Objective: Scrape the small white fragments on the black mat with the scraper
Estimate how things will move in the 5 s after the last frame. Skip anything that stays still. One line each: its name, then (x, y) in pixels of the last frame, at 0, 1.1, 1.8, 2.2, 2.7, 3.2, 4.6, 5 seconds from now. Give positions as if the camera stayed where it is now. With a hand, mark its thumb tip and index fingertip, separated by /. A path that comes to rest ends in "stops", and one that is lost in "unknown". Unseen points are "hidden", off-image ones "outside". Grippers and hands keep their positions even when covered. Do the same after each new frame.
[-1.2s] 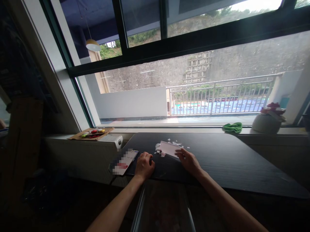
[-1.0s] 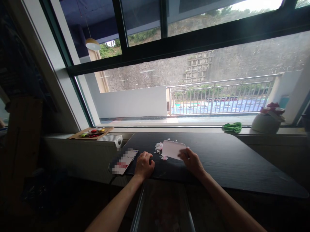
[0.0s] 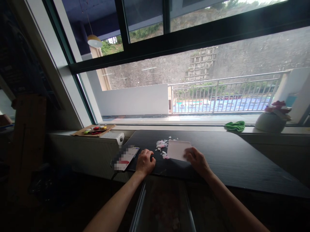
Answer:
white plastic scraper: (179, 150) (181, 154) (175, 157) (176, 157) (176, 161) (179, 160) (182, 152) (184, 152)
right hand: (188, 154)/(186, 153) (189, 153)/(188, 155) (182, 156)/(183, 158) (183, 156)/(183, 156) (183, 159)/(184, 160) (187, 156)/(185, 156) (190, 153)/(188, 153) (193, 152)/(190, 152)

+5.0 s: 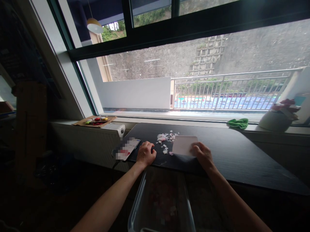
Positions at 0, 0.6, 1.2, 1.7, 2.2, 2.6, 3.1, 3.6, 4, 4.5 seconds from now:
white plastic scraper: (185, 146) (186, 145) (187, 146) (212, 159) (209, 158) (210, 160) (180, 149) (174, 150) (170, 154) (181, 143)
right hand: (194, 147)/(191, 147) (194, 146)/(191, 146) (196, 146)/(193, 147) (222, 155)/(217, 157) (219, 155)/(215, 155) (219, 155)/(215, 154) (187, 150)/(186, 150) (182, 151)/(181, 152) (177, 153)/(177, 155) (186, 147)/(186, 147)

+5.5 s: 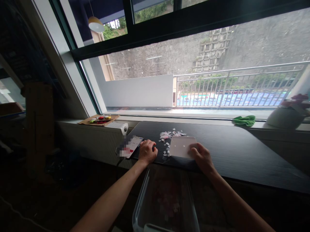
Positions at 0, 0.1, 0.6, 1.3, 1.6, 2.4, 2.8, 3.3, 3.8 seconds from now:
white plastic scraper: (184, 147) (184, 147) (182, 149) (184, 148) (186, 148) (192, 150) (183, 151) (194, 151) (187, 151)
right hand: (192, 149)/(190, 149) (193, 148)/(191, 149) (191, 150)/(189, 151) (195, 150)/(192, 151) (196, 150)/(194, 152) (202, 151)/(200, 153) (192, 154)/(190, 155) (203, 153)/(202, 153) (197, 153)/(195, 154)

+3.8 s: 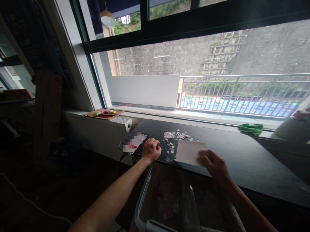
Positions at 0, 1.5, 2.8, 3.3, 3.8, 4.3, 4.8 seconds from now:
white plastic scraper: (191, 153) (190, 146) (220, 153) (217, 158) (220, 162) (219, 164) (215, 158)
right hand: (202, 156)/(199, 157) (198, 149)/(196, 148) (231, 156)/(228, 155) (226, 160)/(225, 160) (230, 162)/(228, 162) (229, 164)/(227, 164) (224, 159)/(221, 157)

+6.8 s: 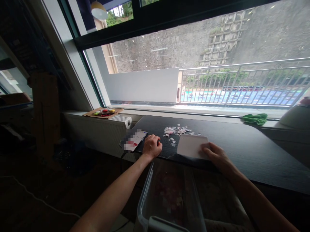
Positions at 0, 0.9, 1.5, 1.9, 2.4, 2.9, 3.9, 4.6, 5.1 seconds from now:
white plastic scraper: (193, 147) (189, 150) (191, 148) (192, 138) (192, 139) (195, 138) (191, 139) (190, 140) (188, 140)
left hand: (159, 142)/(161, 142) (159, 142)/(161, 141) (158, 142)/(160, 141) (158, 143)/(160, 141) (162, 143)/(164, 144) (172, 144)/(170, 145) (162, 146)/(163, 146) (162, 149)/(164, 148) (163, 150)/(164, 150)
right hand: (200, 148)/(199, 147) (197, 150)/(196, 150) (199, 149)/(198, 150) (201, 141)/(198, 140) (200, 142)/(198, 141) (201, 142)/(198, 142) (195, 144)/(194, 145) (195, 151)/(194, 155) unknown

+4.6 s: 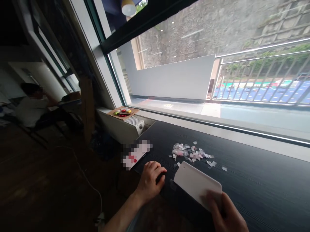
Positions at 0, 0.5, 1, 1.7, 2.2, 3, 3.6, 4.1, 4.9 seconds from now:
white plastic scraper: (198, 185) (195, 184) (192, 183) (195, 197) (195, 197) (195, 197) (195, 197) (194, 192) hidden
clear plastic bin: (157, 216) (157, 216) (157, 216) (157, 216) outside outside outside stops
left hand: (163, 176)/(166, 173) (164, 175)/(167, 174) (164, 176)/(168, 175) (161, 174)/(166, 173) (135, 213)/(145, 192) (135, 225)/(145, 216) (163, 158)/(165, 155) (165, 161)/(166, 156) (165, 162)/(167, 157)

